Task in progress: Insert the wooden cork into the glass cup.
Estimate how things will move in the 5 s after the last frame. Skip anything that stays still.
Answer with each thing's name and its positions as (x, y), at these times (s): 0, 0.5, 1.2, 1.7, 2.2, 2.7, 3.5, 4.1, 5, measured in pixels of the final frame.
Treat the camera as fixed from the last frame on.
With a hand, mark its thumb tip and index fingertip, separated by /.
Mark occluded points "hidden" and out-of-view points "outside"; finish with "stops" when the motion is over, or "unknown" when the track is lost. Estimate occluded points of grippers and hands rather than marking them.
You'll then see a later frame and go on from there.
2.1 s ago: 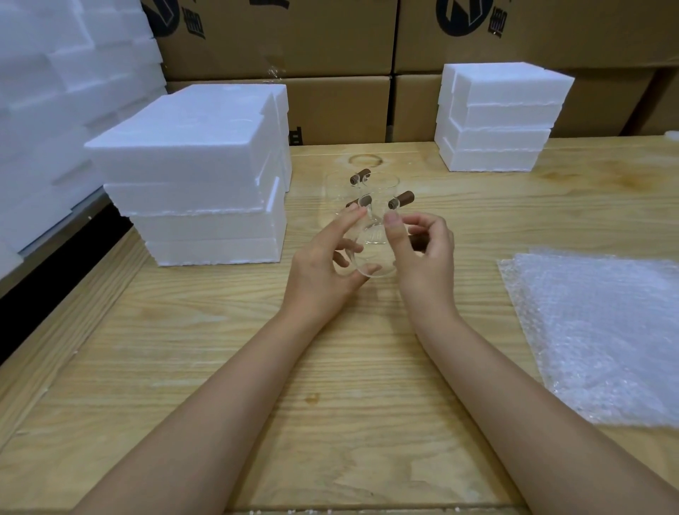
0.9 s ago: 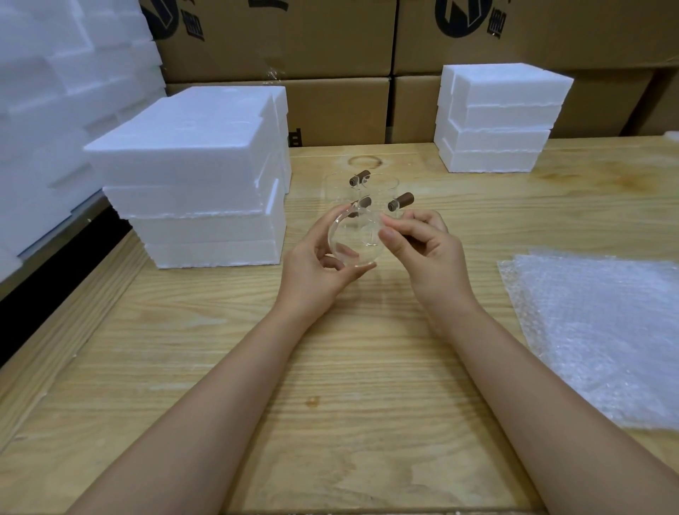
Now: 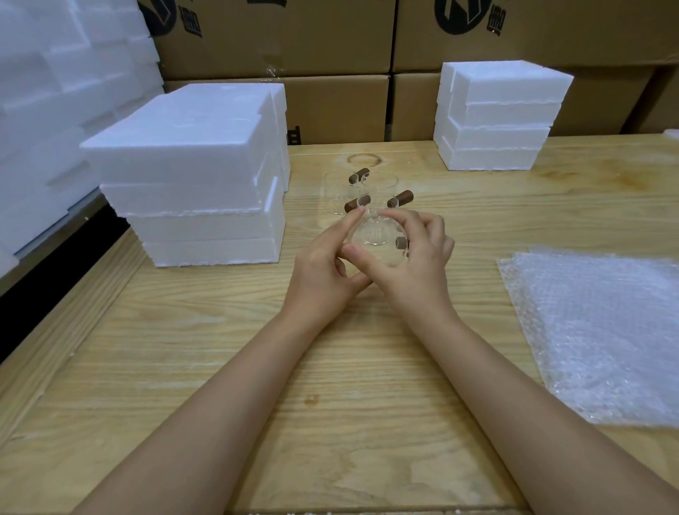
glass cup with wooden handle: (376, 242) (369, 239) (372, 237) (371, 228) (364, 226) (365, 220) (363, 212) (365, 214) (378, 210)
left hand: (372, 272)/(364, 205) (384, 268)/(358, 205) (384, 265)/(356, 197) (395, 283)/(347, 183) (344, 226)/(364, 221) (360, 226)/(361, 208) (367, 228)/(359, 214) (368, 238)/(350, 204) (361, 222)/(360, 220)
right hand: (340, 247)/(373, 212) (397, 219)/(377, 207) (406, 216)/(382, 212) (430, 207)/(422, 222) (406, 211)/(418, 209) (364, 228)/(381, 223) (358, 238)/(384, 228) (388, 221)/(363, 222) (394, 215)/(376, 212)

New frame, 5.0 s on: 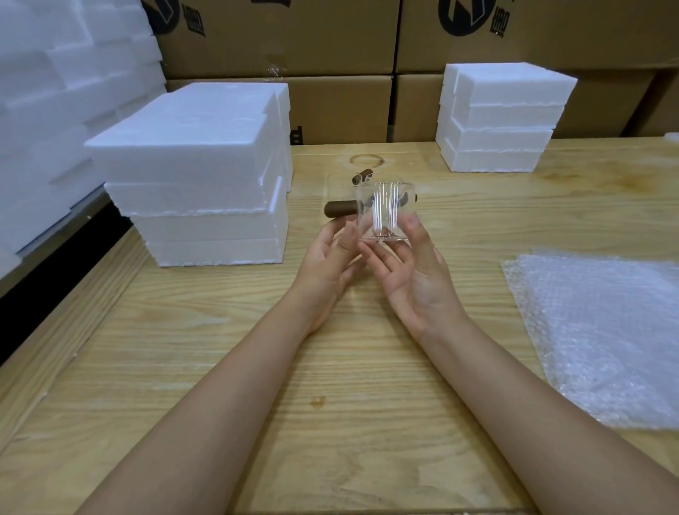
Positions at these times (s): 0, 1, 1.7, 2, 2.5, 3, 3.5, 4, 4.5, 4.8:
glass cup with wooden handle: (384, 211) (386, 221) (379, 228) (375, 230) (361, 236) (367, 239) (367, 236) (361, 237) (368, 230) (371, 231)
left hand: (368, 223)/(365, 221) (378, 250)/(366, 222) (372, 233)/(375, 223) (378, 241)/(372, 222) (378, 242)/(365, 232) (397, 257)/(352, 221) (384, 241)/(379, 242) (362, 237)/(376, 232) (395, 258)/(352, 211) (391, 260)/(347, 208)
right hand: (401, 216)/(382, 213) (387, 222)/(405, 210) (398, 213)/(391, 213) (392, 215)/(382, 209) (392, 229)/(394, 228) (431, 218)/(414, 239) (387, 227)/(402, 223) (383, 222)/(371, 218) (436, 214)/(407, 236) (429, 220)/(410, 242)

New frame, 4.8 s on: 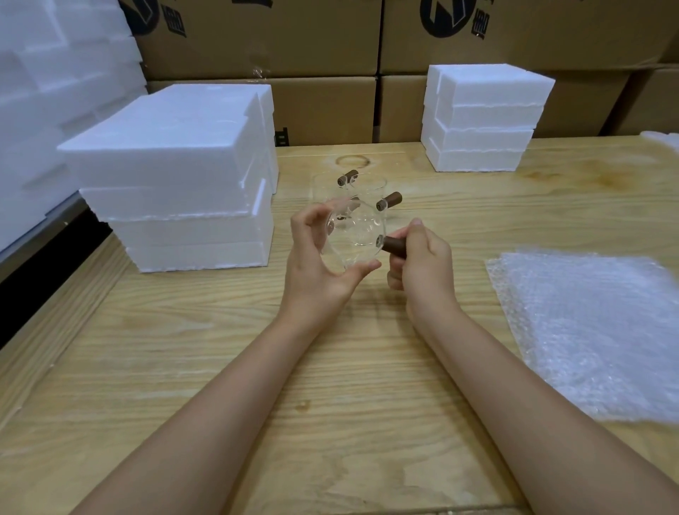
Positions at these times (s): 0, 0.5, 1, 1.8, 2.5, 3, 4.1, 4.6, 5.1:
glass cup with wooden handle: (355, 233) (351, 237) (349, 241) (366, 246) (368, 244) (359, 241) (360, 249) (359, 261) (336, 250)
bubble wrap bag: (593, 332) (593, 332) (593, 332) (593, 332) (593, 332) (593, 332) (593, 332) (593, 332) (576, 330)
left hand: (375, 261)/(330, 210) (370, 249)/(338, 220) (370, 251)/(345, 226) (381, 279)/(360, 218) (385, 278)/(357, 216) (390, 278)/(346, 222) (381, 277)/(346, 235) (377, 285)/(344, 247) (353, 272)/(306, 229)
right hand: (412, 220)/(394, 243) (367, 229)/(386, 221) (380, 230)/(376, 226) (392, 232)/(385, 231) (394, 226)/(388, 235) (396, 217)/(393, 229) (391, 223)/(399, 233) (384, 238)/(390, 250) (518, 285)/(553, 292)

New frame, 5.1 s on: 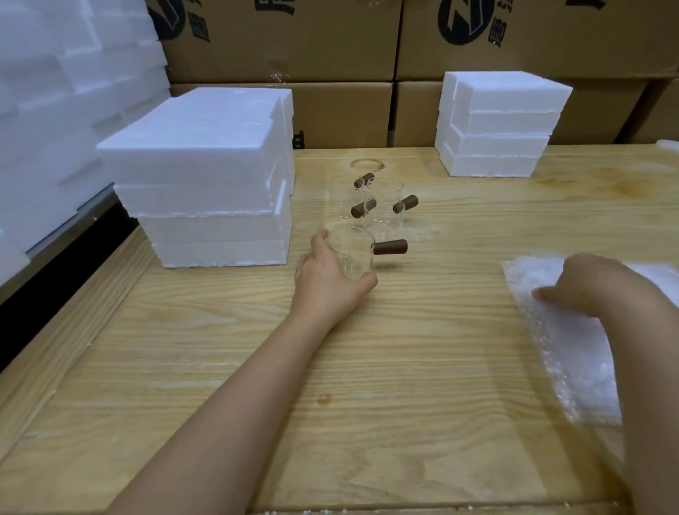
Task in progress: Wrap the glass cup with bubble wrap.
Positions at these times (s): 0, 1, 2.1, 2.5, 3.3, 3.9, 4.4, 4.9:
glass cup with wooden handle: (353, 251) (350, 251) (350, 251) (350, 251) (350, 251) (368, 176) (292, 170) (360, 153)
bubble wrap bag: (594, 334) (462, 292) (430, 255) (446, 289) (437, 328) (418, 297) (380, 281) (380, 231)
left hand: (370, 273)/(324, 229) (415, 270)/(412, 254) (424, 278)/(411, 287) (431, 258)/(398, 203) (428, 263)/(413, 253) (382, 229)/(371, 243) (344, 207)/(343, 235) (334, 185)/(332, 191)
right hand: (534, 290)/(570, 297) (429, 260)/(422, 258) (443, 235)/(427, 243) (452, 242)/(435, 263) (391, 245)/(381, 236) (415, 183)/(411, 188) (349, 200)/(342, 203) (420, 170)/(409, 172)

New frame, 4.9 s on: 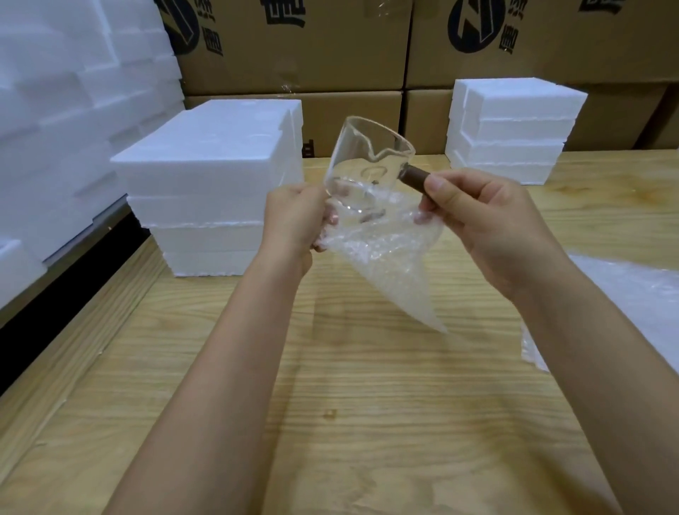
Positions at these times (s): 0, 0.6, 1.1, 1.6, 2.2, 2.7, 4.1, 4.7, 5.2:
glass cup with wooden handle: (367, 166) (377, 208) (389, 224) (385, 219) (397, 218) (394, 225) (378, 239) (371, 227) (391, 231)
bubble wrap bag: (387, 244) (404, 240) (413, 245) (410, 238) (430, 243) (427, 224) (401, 239) (403, 209) (424, 202)
left hand: (342, 196)/(340, 201) (349, 161)/(354, 171) (397, 178)/(398, 189) (356, 135)/(365, 118) (388, 210)/(389, 212) (397, 189)/(389, 194) (377, 218)/(395, 209) (379, 225)/(383, 205) (373, 221)/(372, 223)
right hand: (428, 182)/(417, 183) (423, 191)/(422, 194) (425, 190)/(430, 201) (421, 203)/(417, 215) (444, 223)/(444, 231) (438, 217)/(436, 221) (440, 249)/(417, 219) (509, 158)/(472, 170) (438, 202)/(426, 204)

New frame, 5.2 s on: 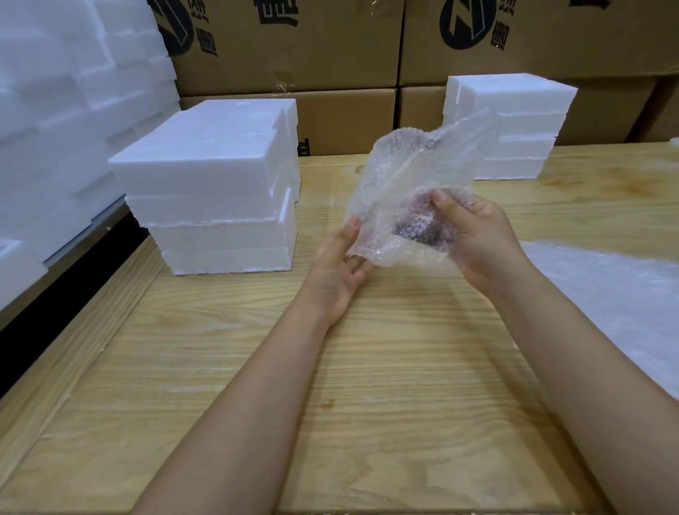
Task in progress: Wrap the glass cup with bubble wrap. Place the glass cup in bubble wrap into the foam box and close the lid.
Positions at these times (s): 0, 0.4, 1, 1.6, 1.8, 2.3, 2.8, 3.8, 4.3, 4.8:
glass cup with wooden handle: (384, 225) (376, 244) (387, 264) (392, 261) (391, 258) (394, 256) (383, 249) (386, 251) (377, 261) (379, 256)
bubble wrap bag: (416, 196) (390, 204) (393, 235) (400, 247) (396, 242) (395, 250) (384, 244) (389, 251) (379, 261) (384, 257)
left hand: (366, 216)/(367, 218) (354, 219)/(367, 221) (378, 235)/(384, 226) (412, 250)/(389, 216) (403, 251)/(391, 219) (402, 254)/(399, 218) (374, 255)/(383, 211) (386, 237)/(383, 248) (382, 279)/(368, 237) (456, 133)/(426, 120)
right hand: (430, 197)/(418, 199) (419, 205)/(408, 213) (398, 235)/(394, 231) (401, 246)/(398, 252) (399, 245)/(392, 225) (406, 240)/(395, 216) (386, 252)/(377, 204) (416, 233)/(411, 234) (402, 252)/(404, 249) (558, 143)/(559, 132)

